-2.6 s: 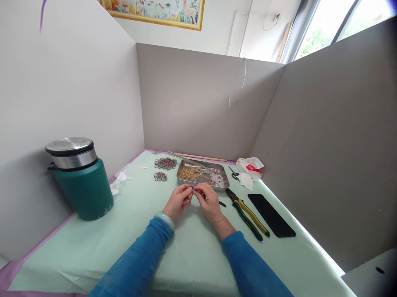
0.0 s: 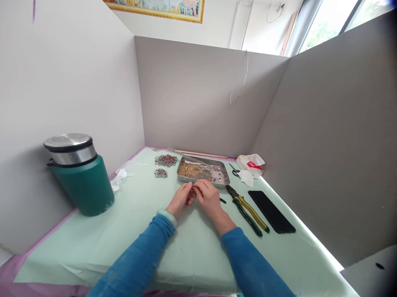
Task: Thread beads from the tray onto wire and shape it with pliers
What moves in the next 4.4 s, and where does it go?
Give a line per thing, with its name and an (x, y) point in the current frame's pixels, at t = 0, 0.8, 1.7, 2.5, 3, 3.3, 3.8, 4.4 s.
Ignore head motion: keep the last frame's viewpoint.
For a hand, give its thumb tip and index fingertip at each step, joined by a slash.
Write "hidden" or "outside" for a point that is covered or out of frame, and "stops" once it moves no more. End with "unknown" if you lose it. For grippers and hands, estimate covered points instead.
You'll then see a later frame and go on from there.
left hand: (194, 182)/(195, 191) (189, 181)/(187, 188) (193, 183)/(190, 192) (198, 186)/(197, 194) (193, 187)/(192, 192) stops

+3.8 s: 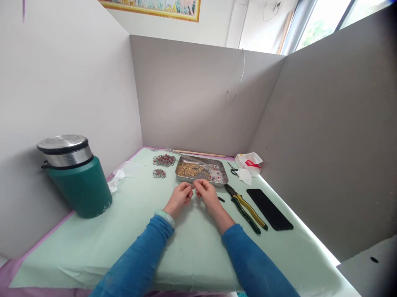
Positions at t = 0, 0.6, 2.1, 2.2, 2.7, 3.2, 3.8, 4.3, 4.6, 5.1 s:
left hand: (194, 187)/(191, 190) (195, 186)/(192, 191) (190, 183)/(186, 191) (189, 182)/(186, 190) (191, 181)/(190, 189) (198, 191)/(194, 197) (198, 185)/(194, 192) (194, 188)/(194, 195) (196, 191)/(195, 198) (191, 184)/(194, 183)
right hand: (196, 183)/(194, 185) (195, 186)/(195, 184) (192, 188)/(189, 190) (192, 188)/(188, 189) (196, 184)/(194, 186) (196, 188)/(196, 190) (197, 183)/(195, 182) (196, 187)/(193, 186) (196, 185)/(196, 191) (200, 180)/(197, 182)

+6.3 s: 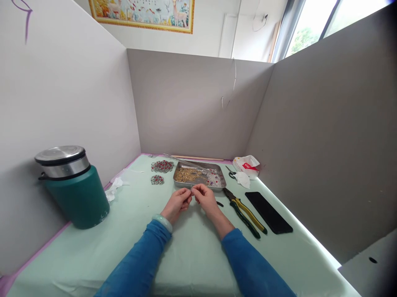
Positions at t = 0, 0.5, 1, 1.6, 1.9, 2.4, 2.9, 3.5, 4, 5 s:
small black-handled pliers: (219, 204) (219, 204) (219, 204) (219, 204) (219, 204) (203, 199) (200, 193) (192, 194) stops
left hand: (193, 191)/(189, 197) (194, 195)/(190, 200) (191, 190)/(190, 191) (191, 191)/(188, 189) (186, 189)/(184, 188) (185, 188)/(186, 187) (184, 188)/(185, 188) (188, 189)/(188, 186) (186, 190)/(187, 185) (184, 190)/(189, 190)
right hand: (192, 189)/(193, 191) (194, 193)/(195, 195) (195, 189)/(192, 187) (193, 190)/(190, 190) (201, 189)/(204, 194) (200, 190)/(201, 193) (201, 185)/(195, 188) (193, 197)/(192, 199) (192, 196)/(192, 198) (193, 196)/(194, 204)

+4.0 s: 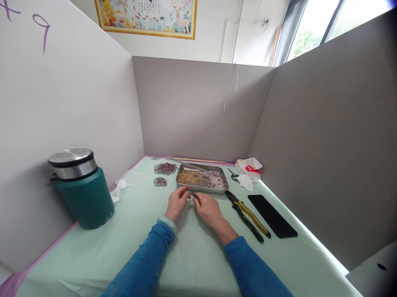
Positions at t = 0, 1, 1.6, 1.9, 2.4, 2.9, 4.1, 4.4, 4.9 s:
left hand: (189, 192)/(190, 188) (187, 192)/(191, 192) (187, 191)/(190, 195) (188, 191)/(190, 197) (190, 194)/(190, 199) (190, 192)/(191, 198) (189, 193)/(188, 200) (188, 190)/(191, 194) (190, 190)/(189, 194)

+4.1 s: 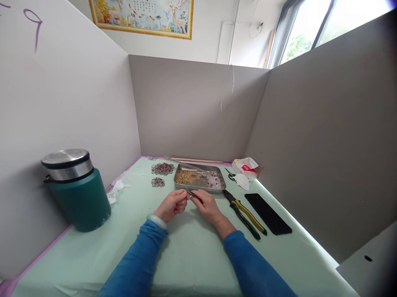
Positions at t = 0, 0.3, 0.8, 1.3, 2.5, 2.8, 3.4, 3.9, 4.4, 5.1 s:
left hand: (188, 193)/(186, 200) (186, 190)/(189, 194) (188, 190)/(187, 194) (189, 191)/(187, 196) (187, 191)/(188, 195) (187, 191)/(190, 193) (185, 191)/(188, 196) (188, 192)/(187, 197) (186, 196)/(181, 201) (183, 188)/(185, 192)
right hand: (193, 198)/(189, 195) (193, 196)/(189, 194) (193, 197)/(191, 197) (193, 197)/(191, 199) (191, 196)/(188, 201) (191, 196)/(187, 200) (193, 196)/(192, 198) (193, 197)/(191, 197) (192, 200)/(190, 198) (193, 204)/(194, 203)

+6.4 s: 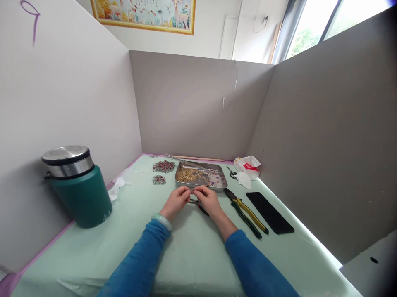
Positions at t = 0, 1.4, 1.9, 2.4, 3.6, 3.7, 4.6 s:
left hand: (193, 191)/(191, 196) (195, 194)/(196, 198) (193, 196)/(196, 201) (192, 196)/(195, 201) (197, 198)/(196, 203) (196, 197)/(195, 202) (194, 194)/(196, 197)

